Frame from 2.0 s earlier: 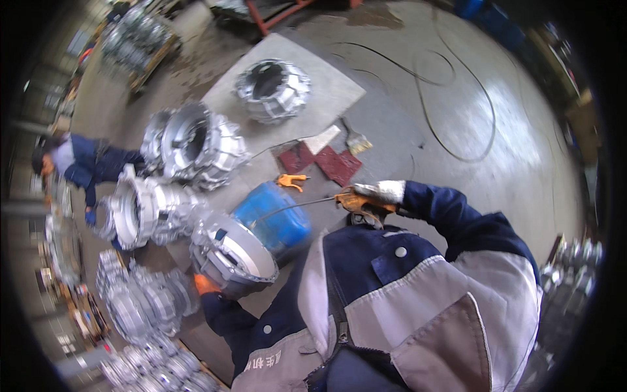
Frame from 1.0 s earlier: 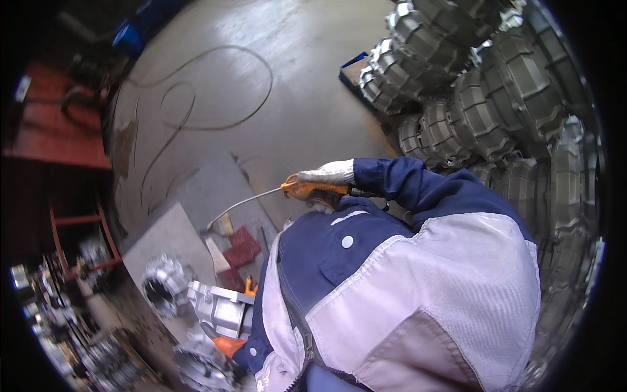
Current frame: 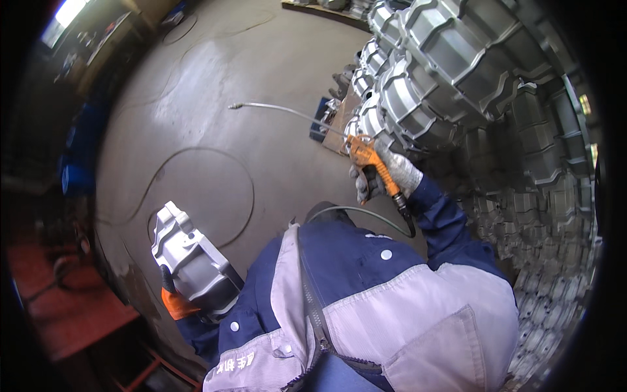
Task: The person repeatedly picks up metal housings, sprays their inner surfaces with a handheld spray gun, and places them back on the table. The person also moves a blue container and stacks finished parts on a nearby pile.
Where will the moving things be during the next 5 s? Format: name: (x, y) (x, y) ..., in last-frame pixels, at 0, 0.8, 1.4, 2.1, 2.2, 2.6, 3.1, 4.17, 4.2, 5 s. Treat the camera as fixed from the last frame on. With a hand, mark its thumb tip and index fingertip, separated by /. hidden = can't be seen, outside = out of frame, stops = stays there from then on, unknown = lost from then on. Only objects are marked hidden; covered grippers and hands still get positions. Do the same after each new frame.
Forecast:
silver metal housing: (196, 263) outside outside (413, 3) (410, 1) (419, 3) (419, 3) hidden hidden hidden
orange spray gun with long nozzle: (363, 154) (382, 143) (369, 162) (370, 140) (373, 136) (376, 124) (383, 110) (233, 245) (233, 256) (300, 355)
left hand: (185, 282)/(168, 265) outside outside outside outside/(380, 2) (380, 7)/(383, 4) (347, 1)/outside (216, 249)/(221, 234) (217, 264)/(220, 250) (358, 364)/(348, 360)
right hand: (383, 139)/(354, 167) (390, 142)/(376, 140) (381, 165)/(373, 158) (387, 139)/(374, 135) (388, 138)/(375, 134) (391, 125)/(376, 122) (398, 103)/(379, 104) (237, 219)/(242, 242) (236, 236)/(243, 255) (290, 355)/(309, 348)

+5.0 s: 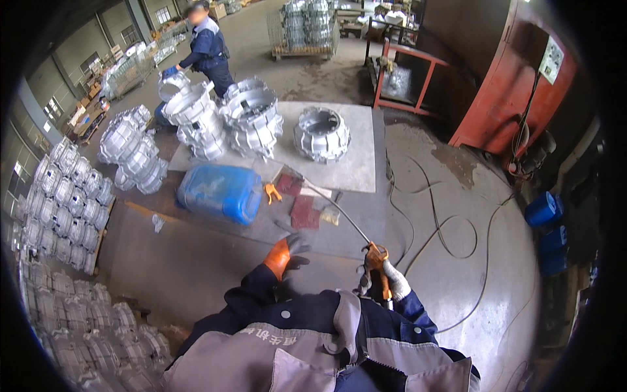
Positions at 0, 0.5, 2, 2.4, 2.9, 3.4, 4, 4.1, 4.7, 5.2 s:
orange spray gun with long nozzle: (375, 257) (299, 230) (277, 180) (263, 192) (261, 172) (273, 157) (292, 189) (292, 192) (273, 203) (266, 208)
silver metal housing: (249, 110) (249, 110) (238, 109) (246, 112) (224, 124) (221, 155) (220, 160) (216, 164) (210, 167) (211, 172)
left hand: (296, 239)/(302, 237) (230, 211)/(235, 212) (224, 127)/(228, 115) (234, 128)/(235, 126) (214, 154)/(215, 152) (219, 183)/(219, 180) (227, 194)/(223, 191) (232, 195)/(226, 191) (208, 209)/(211, 200) (190, 206)/(192, 199)
right hand: (389, 261)/(365, 263) (307, 227)/(297, 229) (282, 181)/(271, 184) (264, 192)/(260, 194) (264, 172)/(254, 179) (277, 156)/(272, 159) (296, 190)/(287, 191) (298, 192)/(288, 192) (284, 197)/(275, 210) (277, 204)/(264, 211)

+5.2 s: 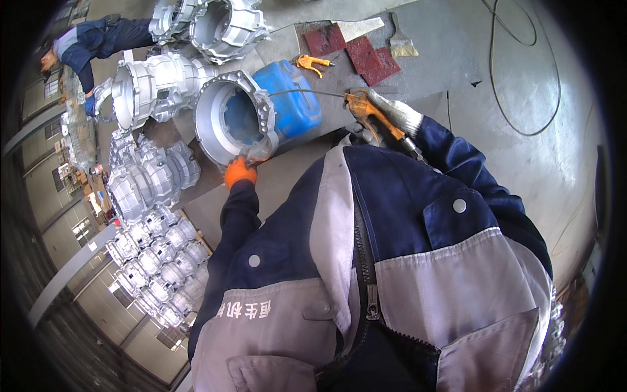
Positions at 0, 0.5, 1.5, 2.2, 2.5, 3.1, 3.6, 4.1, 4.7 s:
orange spray gun with long nozzle: (360, 105) (356, 104) (361, 95) (321, 66) (340, 70) (352, 92) (348, 92) (354, 94) (353, 94)
left hand: (251, 167)/(243, 158) (253, 166)/(246, 159) (262, 159)/(251, 152) (268, 162)/(258, 146) (270, 153)/(258, 146) (265, 151)/(253, 141) (266, 151)/(253, 143) (269, 151)/(258, 146) (266, 151)/(257, 146)
right hand: (373, 91)/(358, 109) (366, 92)/(352, 107) (375, 84)/(361, 102) (328, 57)/(325, 85) (345, 59)/(332, 72) (360, 80)/(350, 90) (357, 80)/(346, 89) (362, 82)/(347, 93) (363, 81)/(345, 93)

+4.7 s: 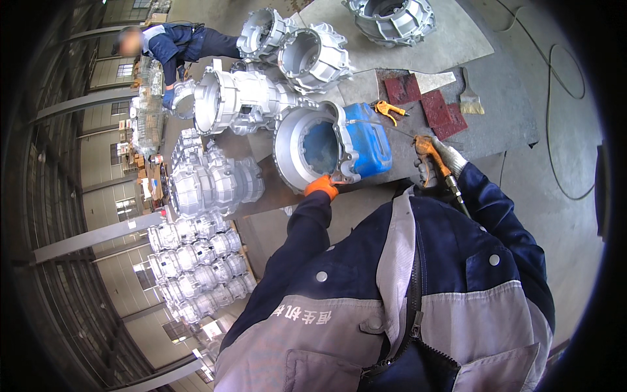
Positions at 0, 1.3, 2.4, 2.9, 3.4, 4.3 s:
orange spray gun with long nozzle: (424, 146) (427, 139) (427, 134) (437, 167) (432, 168) (439, 168)
left hand: (336, 186)/(328, 179) (333, 186)/(327, 180) (336, 187)/(328, 180) (340, 185)/(332, 181) (340, 183)/(333, 181) (327, 167)/(319, 162)
right hand: (434, 135)/(417, 145) (436, 126)/(423, 132) (436, 125)/(426, 136) (447, 154)/(435, 165) (440, 158)/(430, 168) (448, 157)/(435, 171)

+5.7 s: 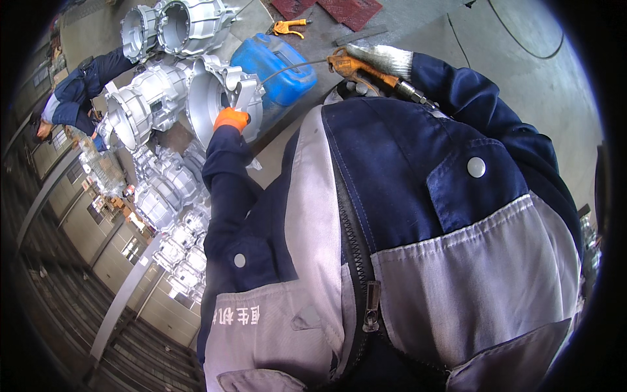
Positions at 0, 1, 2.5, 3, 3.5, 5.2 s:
orange spray gun with long nozzle: (345, 65) (340, 62) (302, 47) (314, 38) (362, 38) (281, 14)
silver metal housing: (225, 102) (223, 105) (233, 112) (230, 109) (233, 95) (206, 117)
left hand: (243, 116)/(235, 115) (242, 129)/(234, 126) (266, 129)/(261, 128) (268, 113)/(263, 112) (271, 72)/(267, 73) (189, 131)/(186, 136)
right hand: (349, 46)/(347, 68) (345, 44)/(342, 66) (296, 32)/(300, 48) (314, 30)/(313, 48) (355, 22)/(355, 40) outside/(292, 14)

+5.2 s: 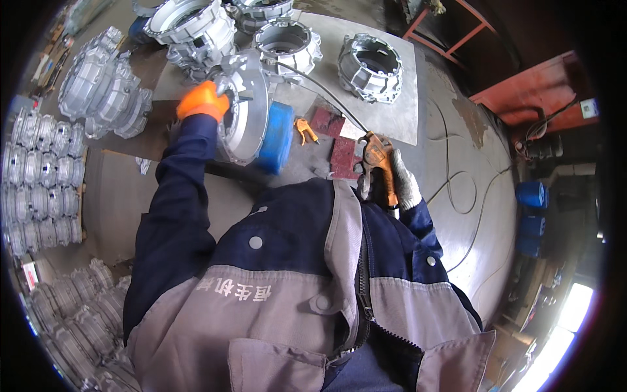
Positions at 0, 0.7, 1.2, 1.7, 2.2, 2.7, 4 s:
orange spray gun with long nozzle: (376, 150) (341, 130) (347, 101) (352, 148) (343, 177) (340, 179) (339, 181)
silver metal housing: (238, 110) (231, 125) (242, 107) (230, 115) (230, 115) (231, 117) hidden
left hand: (221, 97)/(208, 94) (239, 115)/(225, 114) (225, 89)/(210, 87) (195, 80)/(181, 88) (205, 80)/(185, 86) (206, 81)/(186, 86) unknown
right hand: (396, 152)/(374, 154) (357, 134)/(349, 151) (364, 104)/(343, 122) (371, 153)/(347, 165) (359, 177)/(347, 192) (352, 179)/(345, 197) (346, 175)/(341, 197)

